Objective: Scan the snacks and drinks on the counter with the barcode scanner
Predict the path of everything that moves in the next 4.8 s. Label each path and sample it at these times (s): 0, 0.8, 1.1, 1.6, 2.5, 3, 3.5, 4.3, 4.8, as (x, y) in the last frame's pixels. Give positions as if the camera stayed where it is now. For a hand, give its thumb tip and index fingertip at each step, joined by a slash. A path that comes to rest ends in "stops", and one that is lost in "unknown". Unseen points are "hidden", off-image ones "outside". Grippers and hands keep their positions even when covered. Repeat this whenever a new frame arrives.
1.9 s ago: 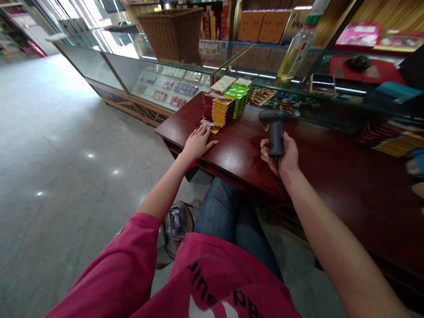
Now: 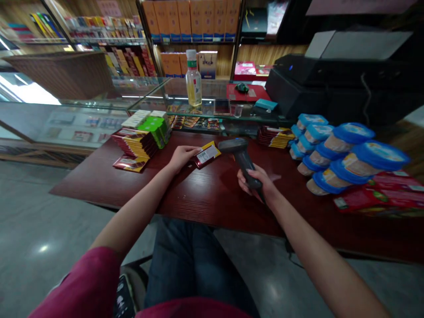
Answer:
black barcode scanner: (241, 158) (236, 161) (208, 164) (171, 169) (293, 146) (297, 143) (244, 160) (241, 158) (181, 163)
maroon and yellow snack packet: (207, 155) (200, 156) (148, 169) (134, 161) (128, 161) (128, 161) (128, 161) (128, 161) hidden
maroon and yellow snack packet: (276, 131) (276, 131) (276, 131) (276, 131) (276, 131) (274, 132) (215, 146) (204, 149) (129, 165)
left hand: (204, 149)/(203, 149) (191, 158)/(195, 151) (137, 172)/(143, 167) (117, 170)/(127, 163) (238, 153)/(246, 139) (260, 136)/(266, 132) (208, 146)/(209, 146) (195, 155)/(196, 151) (112, 174)/(119, 168)
right hand: (245, 168)/(242, 169) (239, 171)/(235, 171) (210, 174)/(213, 175) (171, 178)/(179, 175) (275, 162)/(283, 156) (278, 156)/(286, 150) (247, 172)/(244, 167) (238, 173)/(241, 171) (180, 175)/(187, 174)

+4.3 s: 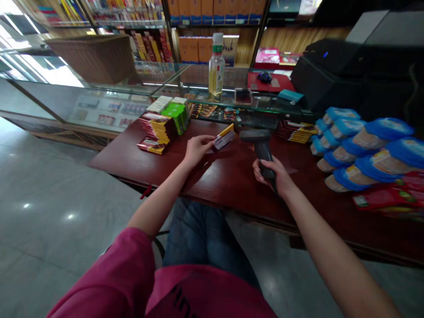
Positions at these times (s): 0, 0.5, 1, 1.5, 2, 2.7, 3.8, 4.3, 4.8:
black barcode scanner: (262, 148) (204, 148) (223, 144) (302, 137) (313, 133) (260, 149) (192, 147) (214, 141) (307, 137)
maroon and yellow snack packet: (223, 138) (153, 147) (155, 144) (151, 142) (151, 142) (151, 142) hidden hidden hidden
maroon and yellow snack packet: (296, 125) (296, 125) (296, 125) (296, 125) (299, 126) (233, 136) (149, 145) (152, 141) (152, 141)
left hand: (214, 142)/(215, 139) (139, 154)/(145, 149) (140, 152)/(147, 138) (253, 147)/(263, 131) (279, 131)/(288, 127) (225, 134)/(227, 132) (138, 151)/(144, 146) (135, 150)/(144, 135) (255, 142)/(266, 131)
right hand: (258, 161)/(260, 161) (202, 158)/(207, 158) (221, 151)/(224, 153) (283, 153)/(292, 142) (289, 146)/(298, 138) (259, 162)/(254, 155) (186, 153)/(193, 154) (207, 148)/(213, 148) (288, 149)/(300, 144)

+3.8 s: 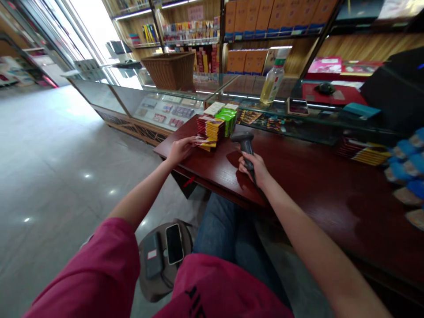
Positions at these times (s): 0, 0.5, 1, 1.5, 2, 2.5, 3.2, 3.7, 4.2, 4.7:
black barcode scanner: (246, 148) (269, 146) (386, 157) (411, 153) (333, 160) (332, 161) (246, 150) (274, 149) (389, 158) (401, 157)
maroon and yellow snack packet: (366, 145) (366, 145) (366, 145) (373, 143) (295, 144) (294, 142) (204, 140) stops
left hand: (194, 145)/(199, 142) (190, 144)/(200, 133) (308, 154)/(324, 145) (341, 144)/(351, 141) (281, 143)/(280, 143) (282, 145)/(282, 143) (192, 144)/(199, 140) (196, 144)/(204, 134) (310, 157)/(328, 151) (335, 146)/(346, 143)
right hand: (241, 152)/(244, 154) (261, 151)/(264, 152) (355, 167)/(372, 164) (377, 162)/(388, 164) (329, 174)/(320, 163) (327, 176)/(323, 168) (243, 160)/(249, 161) (269, 159)/(270, 157) (358, 168)/(375, 166) (370, 165)/(384, 165)

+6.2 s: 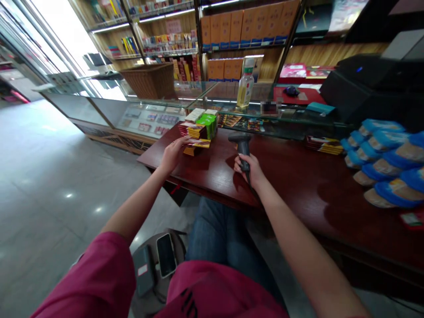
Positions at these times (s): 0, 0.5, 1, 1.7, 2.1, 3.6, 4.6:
black barcode scanner: (242, 147) (227, 147) (268, 143) (348, 150) (336, 146) (227, 151) (332, 154)
maroon and yellow snack packet: (198, 142) (187, 143) (183, 142) (183, 142) (183, 142) hidden hidden
maroon and yellow snack packet: (324, 141) (324, 141) (324, 141) (323, 140) (289, 141) (188, 144) (186, 141)
left hand: (186, 146)/(191, 142) (175, 150)/(182, 143) (204, 151)/(215, 140) (306, 145)/(319, 140) (277, 143)/(280, 140) (176, 147)/(182, 144) (276, 159)/(291, 149)
right hand: (238, 155)/(242, 156) (223, 153)/(229, 155) (260, 149)/(264, 150) (327, 154)/(339, 151) (323, 155)/(327, 155) (222, 156)/(229, 158) (322, 158)/(330, 161)

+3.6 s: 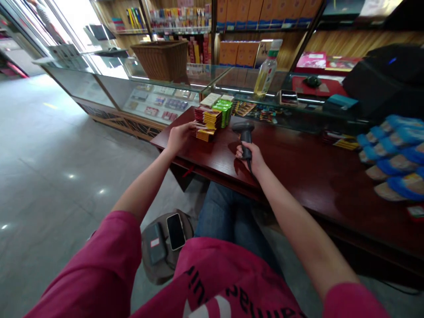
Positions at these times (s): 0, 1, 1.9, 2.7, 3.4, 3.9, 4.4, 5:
black barcode scanner: (245, 137) (352, 147) (353, 153) (328, 142) (237, 138) (272, 136) (368, 147) (371, 149)
maroon and yellow snack packet: (342, 139) (342, 139) (323, 123) (288, 128) (201, 124) (206, 123) stops
left hand: (192, 130)/(198, 127) (291, 149)/(308, 140) (301, 127)/(303, 126) (271, 134)/(275, 131) (191, 128)/(195, 127) (200, 131)/(210, 119) (304, 148)/(319, 137) (324, 139)/(328, 139)
right hand: (240, 141)/(246, 144) (342, 149)/(348, 154) (351, 148)/(346, 151) (325, 147)/(321, 151) (236, 143)/(239, 145) (269, 140)/(269, 146) (342, 155)/(357, 154) (346, 151)/(361, 152)

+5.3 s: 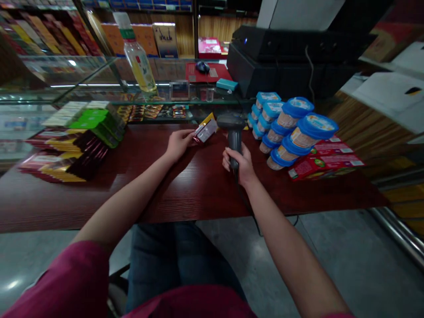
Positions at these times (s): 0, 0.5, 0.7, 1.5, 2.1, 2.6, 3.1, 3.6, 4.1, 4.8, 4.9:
black barcode scanner: (234, 136) (209, 148) (210, 148) (142, 157) (198, 144) (251, 136) (255, 133) (225, 145) (223, 146) (176, 149) (169, 153)
maroon and yellow snack packet: (220, 127) (191, 136) (190, 136) (36, 168) (50, 160) (50, 160) (50, 160) (50, 160) (50, 160) hidden hidden
maroon and yellow snack packet: hidden (233, 126) (233, 126) (233, 126) (233, 126) (233, 126) (215, 130) (195, 134) (195, 137) (38, 165) (25, 167)
right hand: (225, 148)/(229, 141) (206, 162)/(206, 153) (207, 162)/(206, 151) (138, 171)/(151, 168) (194, 156)/(202, 156) (242, 146)/(248, 143) (244, 141)/(249, 142) (226, 159)/(226, 154) (222, 161)/(217, 152) (174, 165)/(184, 164) (168, 168)/(178, 166)

